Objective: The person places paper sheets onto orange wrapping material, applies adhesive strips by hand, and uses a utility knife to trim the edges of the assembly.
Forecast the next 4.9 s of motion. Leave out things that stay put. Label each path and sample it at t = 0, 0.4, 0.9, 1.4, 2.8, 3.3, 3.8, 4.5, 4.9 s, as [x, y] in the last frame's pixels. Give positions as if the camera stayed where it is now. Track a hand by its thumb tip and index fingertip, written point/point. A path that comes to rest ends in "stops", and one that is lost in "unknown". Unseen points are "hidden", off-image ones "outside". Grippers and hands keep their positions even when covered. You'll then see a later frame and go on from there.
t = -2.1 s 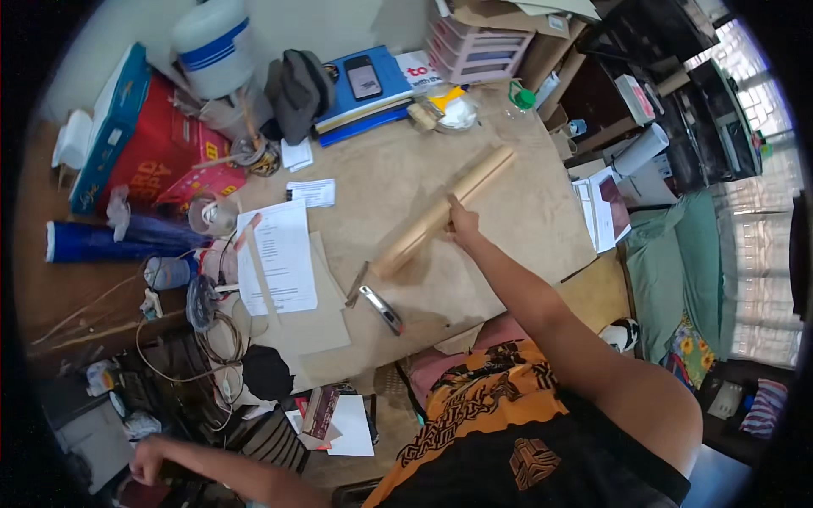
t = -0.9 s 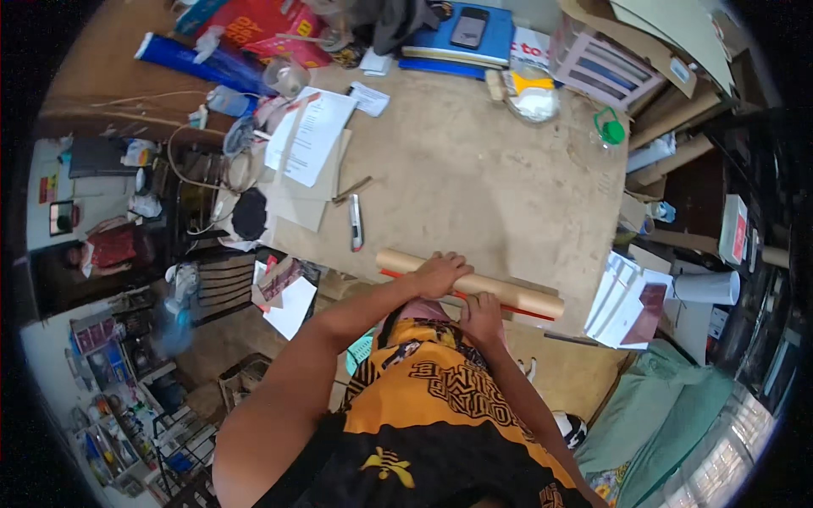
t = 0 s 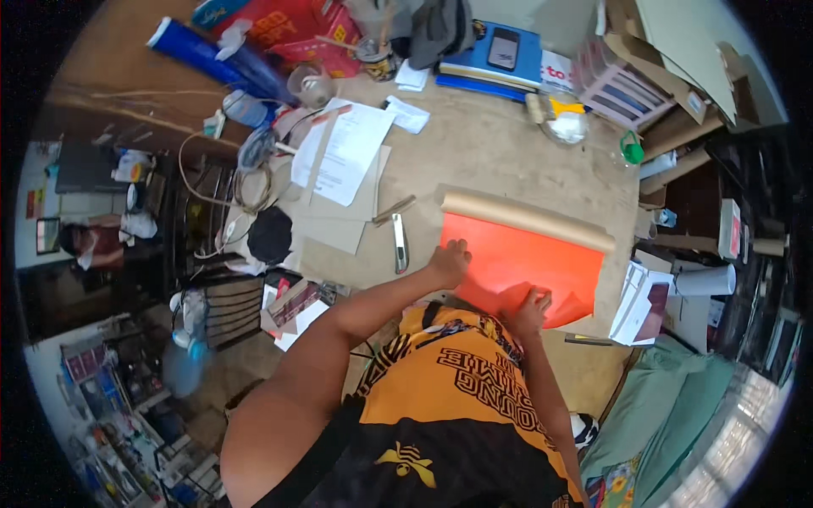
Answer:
roll of orange paper with brown backing: [523, 250] [519, 241] [537, 219] [533, 230] [536, 224] [533, 226] [538, 229] [533, 228] [531, 208]
grey cardboard sheet: [356, 197] [346, 208] [350, 176] [357, 158] [370, 187] stops
white printed paper sheet: [342, 150] [342, 150] [337, 142] [349, 129] [356, 126] stops
left hand: [459, 270]/[463, 257] [372, 220]/[374, 223] [350, 193]/[350, 200] [327, 203]/[334, 204] [451, 160]/[432, 153] [453, 186]/[448, 149] [451, 195]/[450, 151] [454, 187]/[438, 177] [461, 203]/[447, 192]
right hand: [502, 312]/[536, 283] [505, 286]/[527, 233] [511, 272]/[518, 230] [506, 275]/[505, 227] [513, 286]/[517, 258] [514, 284]/[518, 260] [510, 289]/[518, 263] [507, 300]/[515, 274] [517, 232]/[522, 215]

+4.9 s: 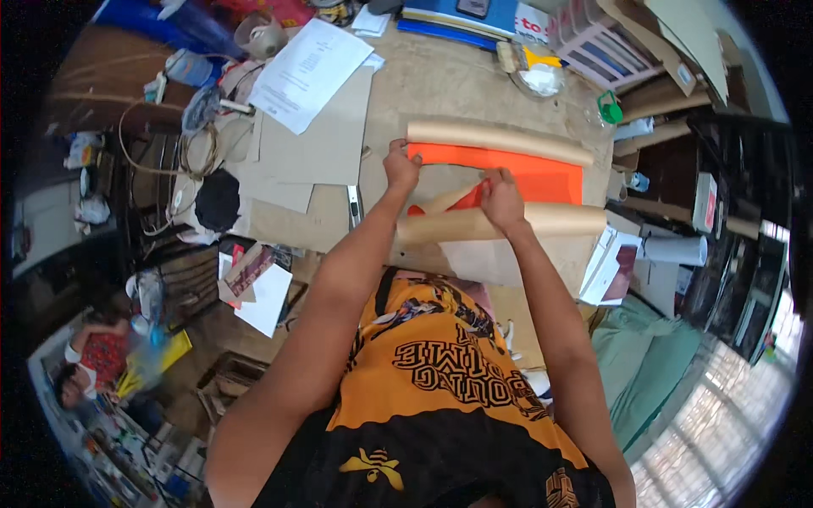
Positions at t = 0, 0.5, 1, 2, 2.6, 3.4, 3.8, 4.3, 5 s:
roll of orange paper with brown backing: [498, 163] [491, 136] [492, 160] [484, 185] [503, 179] [490, 190] [489, 206] stops
silver utility knife: [354, 207] [354, 207] [354, 207] [354, 207] [354, 207] [354, 207] [354, 207] [351, 205] [521, 244]
left hand: [421, 155]/[406, 143] [426, 162]/[406, 152] [418, 175]/[405, 165] [399, 195]/[384, 178] [430, 122]/[430, 115] [427, 229]/[423, 225] [400, 195]/[394, 189] [351, 207]/[335, 198] [506, 241]/[508, 239]
right hand: [483, 187]/[488, 170] [489, 162]/[494, 129] [501, 193]/[501, 172] [480, 207]/[484, 204] [472, 235]/[478, 234] [525, 243]/[532, 229] [519, 245]/[534, 211] [527, 246]/[552, 221] [545, 255]/[558, 229]

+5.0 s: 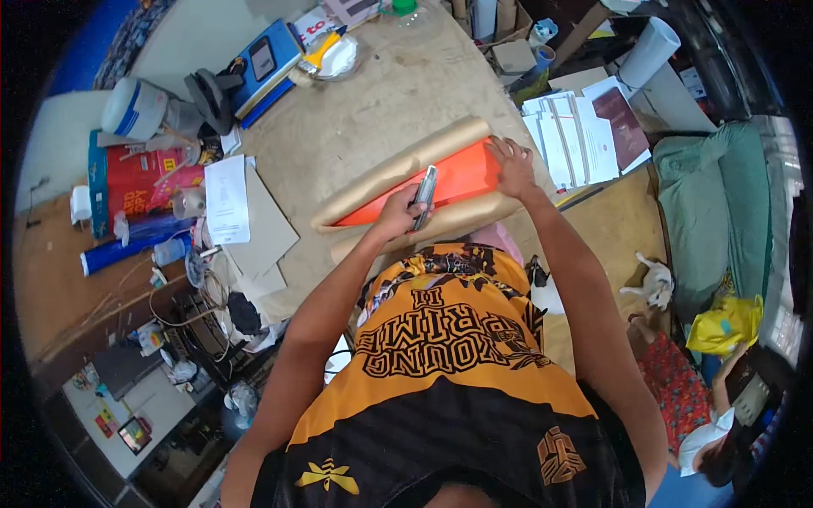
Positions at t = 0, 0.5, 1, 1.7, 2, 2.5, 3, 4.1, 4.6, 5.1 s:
silver utility knife: [424, 196] [427, 185] [397, 173] [470, 173] [474, 173] [475, 172] [448, 186] [381, 222] [341, 244] [313, 260]
left hand: [425, 201]/[427, 197] [426, 180]/[426, 196] [398, 166]/[395, 176] [464, 185]/[459, 177] [465, 183]/[460, 176] [464, 185]/[461, 179] [439, 199]/[437, 192] [380, 232]/[372, 227] [338, 253]/[333, 246] [310, 270]/[307, 263]
right hand: [501, 176]/[489, 145] [495, 176]/[489, 149] [496, 177]/[488, 150] [500, 174]/[489, 148] [497, 169]/[489, 149] [499, 165]/[488, 149] [503, 166]/[490, 149] [507, 165]/[494, 146] stops

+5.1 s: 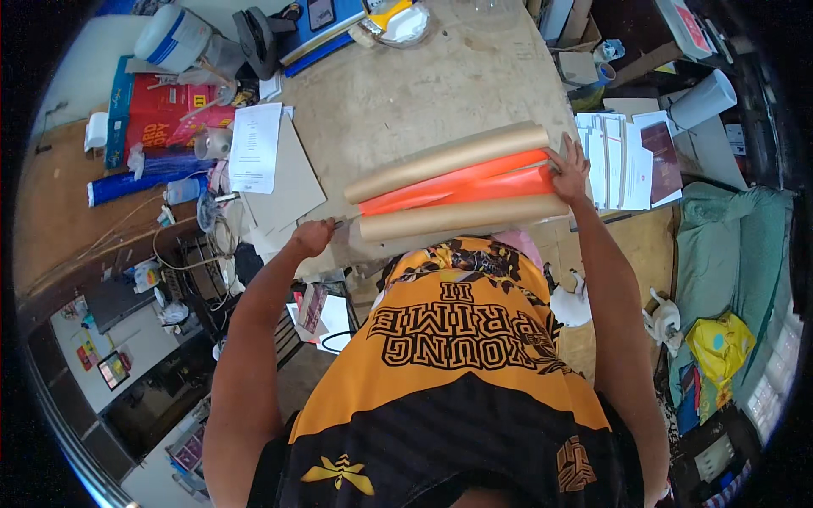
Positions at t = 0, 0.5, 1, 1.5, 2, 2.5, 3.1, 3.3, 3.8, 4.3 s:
roll of orange paper with brown backing: [447, 164] [454, 147] stops
rolled offcut of brown-backed orange paper: [462, 215] [456, 198] [459, 203] [497, 212] [569, 265] [641, 297] [712, 256] [728, 235] [740, 160] [730, 141]
silver utility knife: [335, 225] [322, 226] [336, 212] [337, 210] hidden hidden [334, 201] stops
left hand: [329, 234]/[327, 227] [319, 223]/[319, 236] [339, 219]/[339, 215] [333, 211]/[317, 203] [574, 279]/[605, 265] [634, 292]/[648, 284] [704, 241]/[699, 225] [721, 231]/[709, 210] [738, 190]/[727, 181] [729, 183]/[722, 175]
right hand: [555, 170]/[544, 148] [546, 173]/[547, 154] [489, 214]/[482, 186] [518, 266]/[532, 233] [580, 313]/[570, 282] [642, 332]/[651, 319] [715, 279]/[713, 266] [728, 252]/[724, 241] [740, 165]/[741, 157] [725, 146]/[720, 133]

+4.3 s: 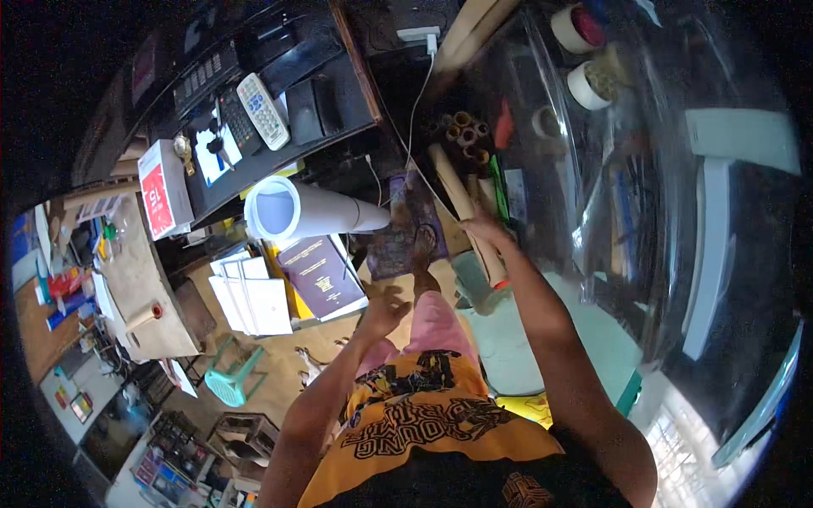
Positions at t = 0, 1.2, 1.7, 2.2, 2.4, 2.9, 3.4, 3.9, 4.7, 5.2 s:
roll of orange paper with brown backing: [142, 319] [142, 319] [142, 319] [142, 319] [137, 317] [146, 309] [136, 298] [140, 296] [152, 319] [142, 306]
rolled offcut of brown-backed orange paper: [469, 216] [482, 234] [482, 234] hidden hidden hidden hidden hidden hidden hidden
grey cardboard sheet: [115, 313] [115, 313] [115, 313] [115, 313] [115, 313] [115, 313] [115, 313] [115, 313] [120, 300] [104, 335]
left hand: [410, 307]/[401, 293] [345, 367]/[342, 361] [273, 403]/[272, 400] [216, 382]/[212, 378] [173, 362]/[170, 357] [142, 314]/[142, 308] [151, 337]/[150, 331] [161, 339]/[161, 335] [130, 313]/[127, 317] [109, 343]/[112, 339]
right hand: [457, 226]/[471, 197] [420, 254]/[417, 235] [255, 353]/[241, 346] [170, 336]/[158, 330] [161, 314]/[149, 305] [167, 301]/[165, 299] [177, 329]/[176, 327] [163, 334]/[165, 313] [167, 337]/[161, 311] [159, 340]/[154, 313]

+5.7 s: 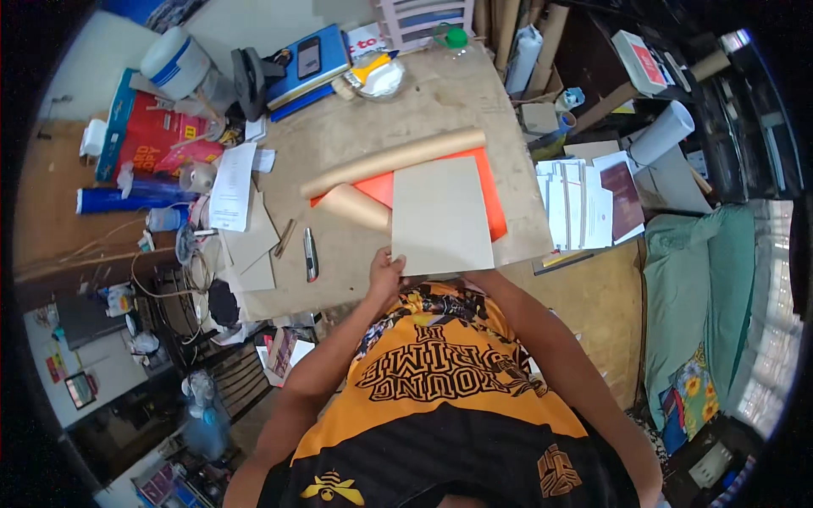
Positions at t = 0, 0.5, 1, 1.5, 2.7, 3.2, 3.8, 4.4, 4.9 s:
roll of orange paper with brown backing: [387, 180] [389, 157] [391, 169] [392, 184] [393, 184] [397, 195] stops
grey cardboard sheet: [441, 217] [453, 168] [445, 189] [449, 197] stops
grey cardboard sheet: [252, 235] [252, 235] [252, 235] [252, 235] [252, 235] [252, 235] [255, 237] [244, 249] [356, 232]
left hand: [406, 254]/[403, 247] [427, 210]/[417, 206] [424, 241]/[410, 237] [426, 241]/[408, 235] [431, 242]/[421, 244] [394, 246]/[384, 248] [276, 248]/[279, 248] [252, 273]/[258, 276] [374, 269]/[382, 272]
right hand: [445, 264]/[448, 235] [457, 273]/[446, 256] [500, 257]/[497, 244] [504, 259]/[497, 245] [510, 246]/[505, 240] [489, 231]/[485, 222] [392, 294]/[384, 275] [394, 295]/[387, 276] [398, 305]/[394, 290]

